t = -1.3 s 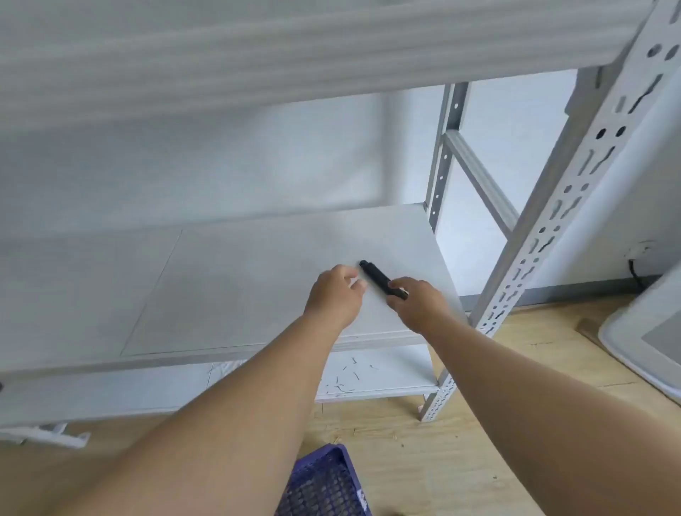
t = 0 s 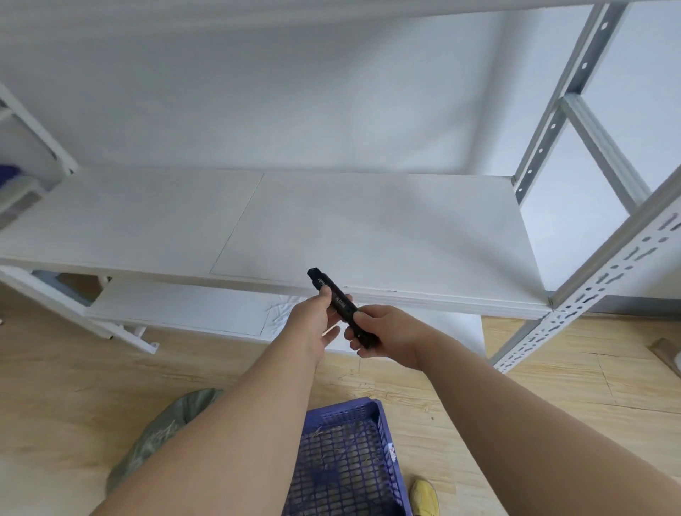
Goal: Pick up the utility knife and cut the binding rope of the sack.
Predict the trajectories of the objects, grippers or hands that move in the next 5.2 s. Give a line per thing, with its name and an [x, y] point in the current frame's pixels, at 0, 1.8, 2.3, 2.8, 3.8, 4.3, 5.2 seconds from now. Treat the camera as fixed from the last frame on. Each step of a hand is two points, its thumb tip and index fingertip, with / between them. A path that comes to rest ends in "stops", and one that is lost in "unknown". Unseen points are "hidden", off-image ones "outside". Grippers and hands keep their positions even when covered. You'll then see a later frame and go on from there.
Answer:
black utility knife: [343, 307] outside outside [232, 482] [220, 445] [228, 471] [232, 471]
green woven sack: [165, 438] [165, 438] outside [144, 507] [169, 503] [171, 506] [177, 505]
thin white binding tie: hidden hidden hidden hidden [194, 461] [206, 468] [211, 472]
right hand: [354, 315]/[341, 320] [206, 500]/outside [184, 512]/outside [225, 475]/[229, 480] [210, 448]/[214, 441] [218, 477]/[218, 470] [217, 478]/[225, 473]

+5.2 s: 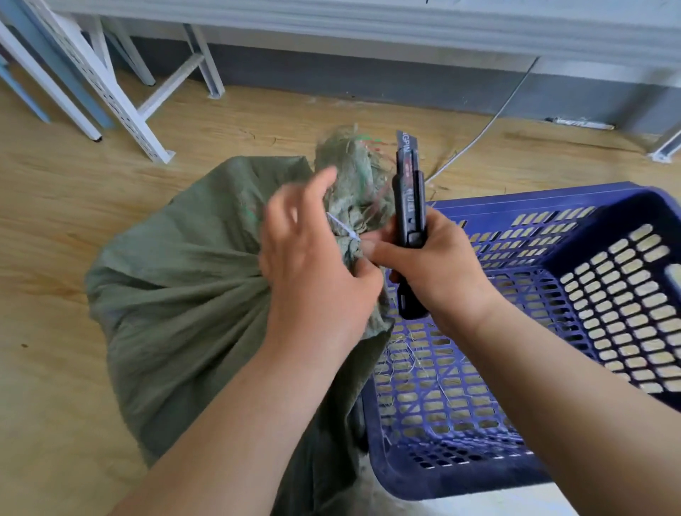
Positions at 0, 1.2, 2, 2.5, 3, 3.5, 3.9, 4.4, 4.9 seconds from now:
black utility knife: [411, 226] [388, 240] [379, 277] [364, 323] [362, 320] [356, 314] [353, 312] stops
green woven sack: [239, 314] [229, 339] [223, 328] stops
thin white binding tie: [344, 227] [334, 261] [310, 241] [305, 248] [305, 248] [300, 248] stops
left hand: [360, 257]/[341, 171] [351, 275]/[343, 264] [314, 242]/[316, 242] [316, 249]/[319, 247] [315, 245]/[313, 244] [305, 240]/[303, 234] stops
right hand: [361, 246]/[387, 232] [342, 274]/[364, 244] [357, 253]/[353, 249] [342, 296]/[345, 291] [337, 299]/[341, 287] [331, 299]/[336, 294] [330, 296]/[334, 293] [330, 295]/[334, 290] [327, 295]/[332, 285]

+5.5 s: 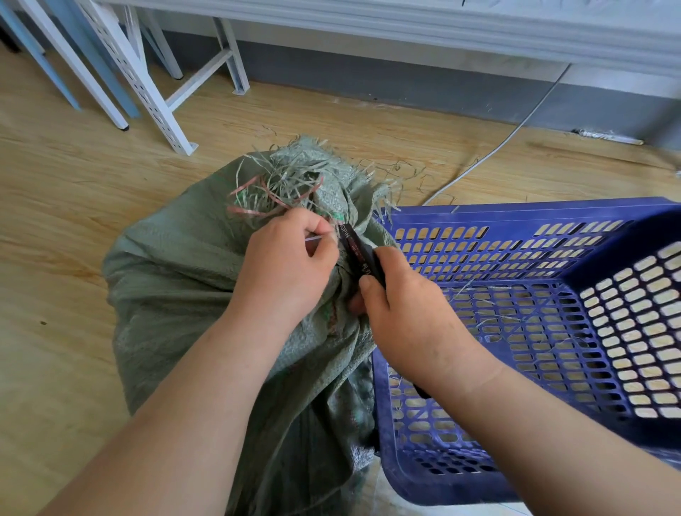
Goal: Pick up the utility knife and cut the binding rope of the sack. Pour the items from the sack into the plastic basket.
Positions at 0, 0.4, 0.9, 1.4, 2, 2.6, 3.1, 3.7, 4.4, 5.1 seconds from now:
black utility knife: [381, 296] [380, 294] [378, 293] [380, 293] [374, 290] [407, 286] [439, 128] [638, 56] [483, 187] [408, 236]
green woven sack: [250, 317] [252, 319] [252, 320] [252, 319] [253, 320] [246, 317] [274, 284] [274, 284] [274, 284] [239, 314]
thin white binding tie: [320, 236] [324, 236] [322, 234] [322, 235] [317, 237] [307, 224] [364, 34] outside hidden hidden
left hand: [331, 230]/[331, 227] [331, 228]/[329, 226] [329, 224]/[330, 224] [329, 224]/[328, 226] [326, 227]/[324, 230] [323, 221]/[326, 221] [374, 11]/[383, 9] outside [437, 96]/[434, 66] [292, 192]/[251, 165]
right hand: [358, 273]/[358, 268] [361, 271]/[361, 262] [355, 266]/[353, 258] [360, 272]/[357, 261] [357, 272]/[355, 257] [365, 247]/[381, 239] [380, 113]/[395, 86] [596, 31]/[599, 31] [471, 168]/[456, 171] [400, 243]/[378, 228]

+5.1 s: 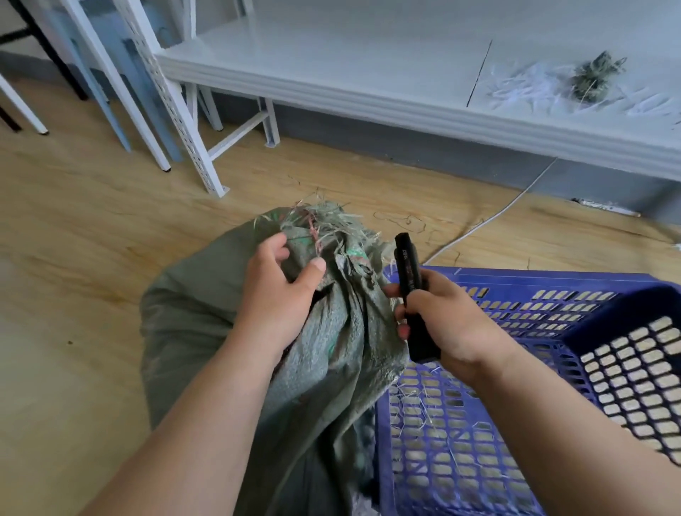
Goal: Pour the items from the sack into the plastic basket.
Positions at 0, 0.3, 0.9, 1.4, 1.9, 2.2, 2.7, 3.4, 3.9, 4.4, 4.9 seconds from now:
black utility knife: [414, 298] [405, 275] [491, 376] [453, 375] [458, 342] [418, 284] [382, 270] [370, 276] [478, 175] hidden hidden
green woven sack: [271, 356] [262, 358] [298, 333] [286, 337] [302, 367] [306, 367] [299, 377] [299, 351] [274, 164] [314, 140] [432, 307]
left hand: [320, 255]/[288, 229] [339, 265]/[298, 251] [446, 386]/[453, 288] [406, 361]/[417, 359] [320, 275]/[267, 244] [323, 264]/[327, 268] [230, 249]/[244, 226] [205, 229]/[208, 237] [348, 91]/[342, 98] unknown
right hand: [407, 303]/[389, 288] [354, 271]/[387, 267] [471, 319]/[465, 332] [433, 358]/[436, 364] [445, 340]/[446, 342] [395, 280]/[400, 279] [360, 268]/[366, 268] [360, 281]/[365, 280] [428, 166]/[432, 169] unknown

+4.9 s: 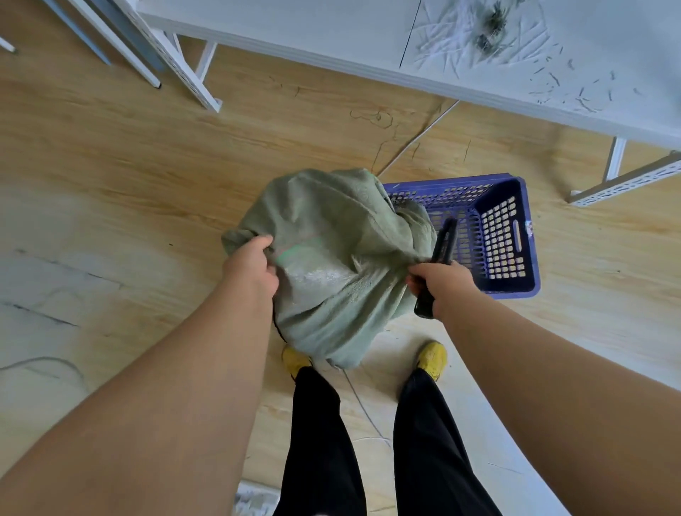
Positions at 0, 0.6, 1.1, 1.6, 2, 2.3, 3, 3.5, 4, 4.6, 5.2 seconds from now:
black utility knife: [437, 268] [452, 160] [581, 162] outside outside outside outside outside outside outside outside
green woven sack: [335, 266] [362, 270] [420, 241] [597, 236] [602, 261] [574, 254] [564, 210] [564, 215] [558, 215] [531, 238] [581, 209]
left hand: [273, 238]/[265, 239] [364, 161]/[367, 145] [423, 206]/[408, 205] [597, 162]/[621, 153] [585, 154]/[624, 135] [609, 180]/[608, 136] [536, 111]/[535, 109] [541, 104]/[531, 108] [505, 131]/[500, 129] [413, 213]/[409, 213] [474, 133]/[496, 121]
right hand: [409, 273]/[421, 268] [418, 161]/[431, 168] [544, 153]/[554, 157] outside outside [655, 158]/[678, 155] outside outside outside [640, 129]/[655, 118] outside

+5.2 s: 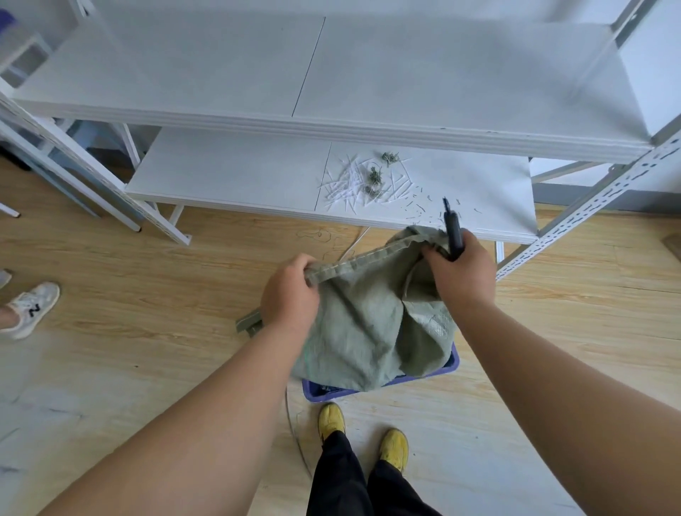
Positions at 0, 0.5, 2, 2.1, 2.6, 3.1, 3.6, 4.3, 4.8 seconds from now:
black utility knife: [454, 238] [394, 264] [415, 253] [417, 249] [415, 246] [427, 258] [430, 237] [423, 255] [434, 252]
green woven sack: [372, 314] [373, 332] [374, 323] [375, 322] [385, 327] [391, 319] [394, 312] [390, 319] [392, 311]
left hand: [306, 277]/[320, 268] [340, 284]/[354, 267] [330, 281]/[329, 292] [334, 282]/[330, 295] [397, 312]/[378, 237] [384, 259]/[378, 249] [380, 249]/[373, 236] [389, 269]/[360, 237] [392, 253]/[377, 231]
right hand: [426, 245]/[438, 244] [366, 306]/[378, 264] [387, 264]/[399, 266] [388, 263]/[400, 265] [386, 267]/[397, 263] [397, 273]/[412, 279] [417, 254]/[415, 250] [393, 265]/[400, 250] [413, 253]/[414, 255]

